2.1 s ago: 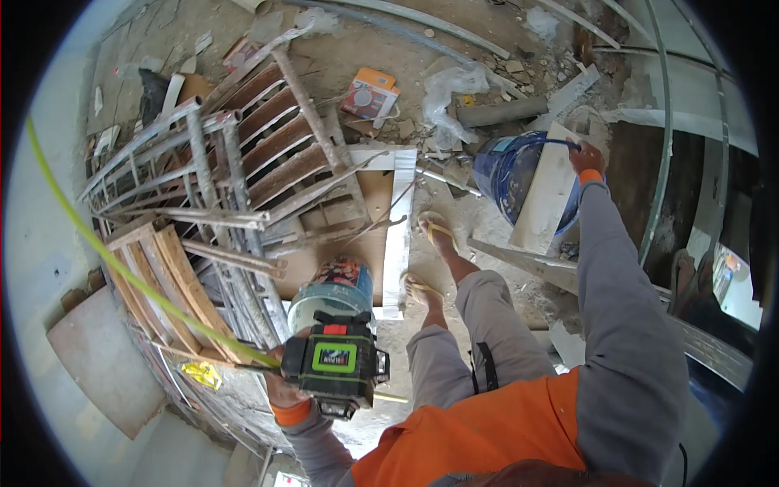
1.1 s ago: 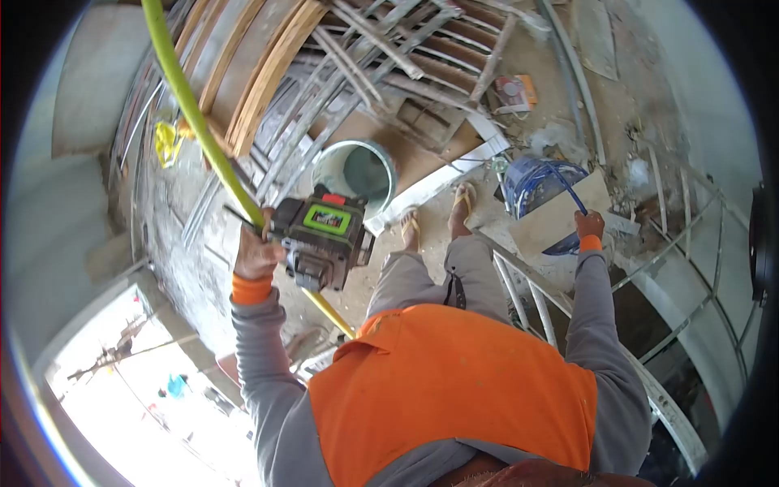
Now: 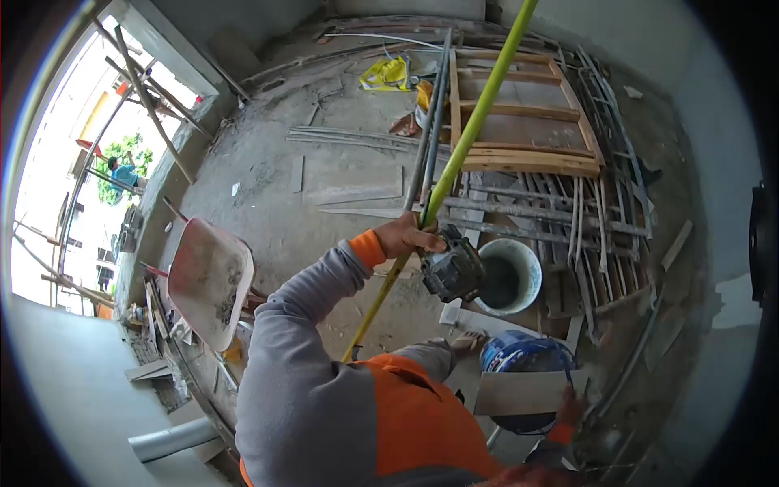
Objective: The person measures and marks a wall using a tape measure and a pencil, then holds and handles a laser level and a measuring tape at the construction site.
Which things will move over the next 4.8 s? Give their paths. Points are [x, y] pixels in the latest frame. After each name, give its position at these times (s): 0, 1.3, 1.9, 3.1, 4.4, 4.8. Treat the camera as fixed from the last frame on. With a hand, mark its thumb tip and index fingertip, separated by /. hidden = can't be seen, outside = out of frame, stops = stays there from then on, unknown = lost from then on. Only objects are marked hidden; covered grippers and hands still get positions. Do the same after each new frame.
black and green laser level: [453, 268] [349, 270] [370, 294] [467, 280] [445, 393] [444, 393]
yellow tape measure: [432, 209] [359, 226] [400, 259] [515, 257] [488, 393] [485, 381]
blue bucket: [527, 380] [445, 387] [444, 394] [455, 390] stops
beige rectangular tile: [526, 393] [439, 391] [441, 401] [456, 396] stops
left hand: [444, 246]/[424, 237] [344, 257]/[358, 247] [369, 288]/[393, 274] [488, 269]/[497, 265] [461, 404]/[470, 385] [466, 392]/[465, 380]
right hand: [573, 382]/[570, 390] [454, 388]/[453, 396] [437, 409]/[441, 413] [451, 413]/[455, 414] [434, 390]/[453, 416] [434, 392]/[451, 416]

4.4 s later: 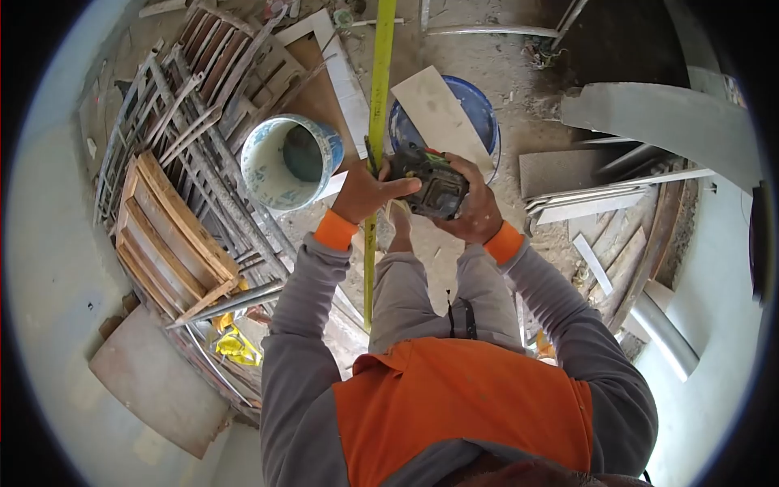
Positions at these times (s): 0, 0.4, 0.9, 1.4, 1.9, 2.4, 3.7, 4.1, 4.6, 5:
black and green laser level: [431, 185] [441, 163] [444, 125] [444, 121] [425, 105] stops
yellow tape measure: [375, 146] [380, 136] [318, 168] [256, 204] [234, 221] [327, 140] [357, 149] [404, 170] [717, 344] [713, 370]
blue bucket: [448, 128] [448, 128] [448, 128] [448, 128] [448, 128] [442, 129] [435, 106] stops
left hand: [419, 179]/[384, 182] [411, 155]/[401, 160] [354, 181]/[339, 195] [295, 206]/[280, 219] [269, 214]/[262, 230] [355, 133]/[347, 150] [380, 148]/[378, 163] [448, 182]/[443, 187] [696, 334]/[720, 303] [691, 365]/[720, 344]
right hand: [432, 214]/[454, 162] [444, 189]/[464, 145] [440, 146]/[463, 118] [439, 141]/[463, 114] [463, 156]/[506, 139] [491, 122]/[497, 124] [460, 77]/[466, 66] [495, 261]/[518, 206] [714, 352]/[731, 325] [714, 374]/[727, 349]

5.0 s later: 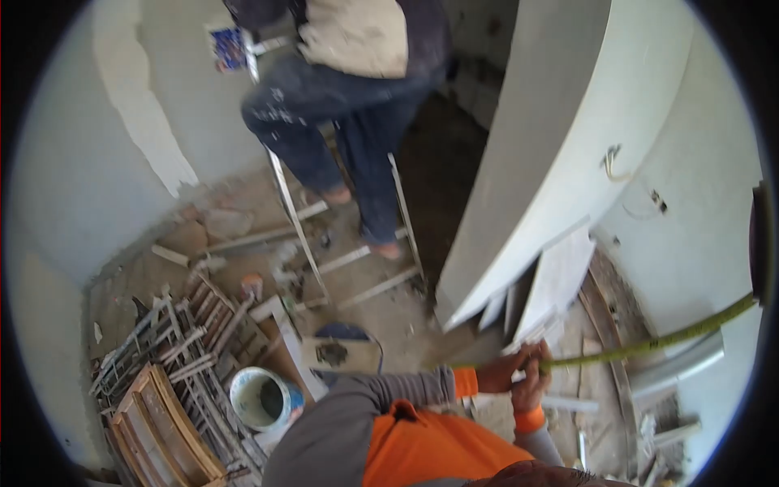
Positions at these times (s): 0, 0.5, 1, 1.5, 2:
yellow tape measure: [554, 363] [544, 413] [536, 462] [569, 486] [582, 478]
left hand: [527, 384]/[537, 346] [424, 411]/[431, 370] [309, 422]/[303, 395] [327, 437]/[318, 414] [311, 456]/[298, 443]
right hand: [536, 364]/[541, 341] [542, 413]/[543, 389] [523, 450]/[524, 439] [563, 477]/[563, 461] [579, 472]/[576, 457]

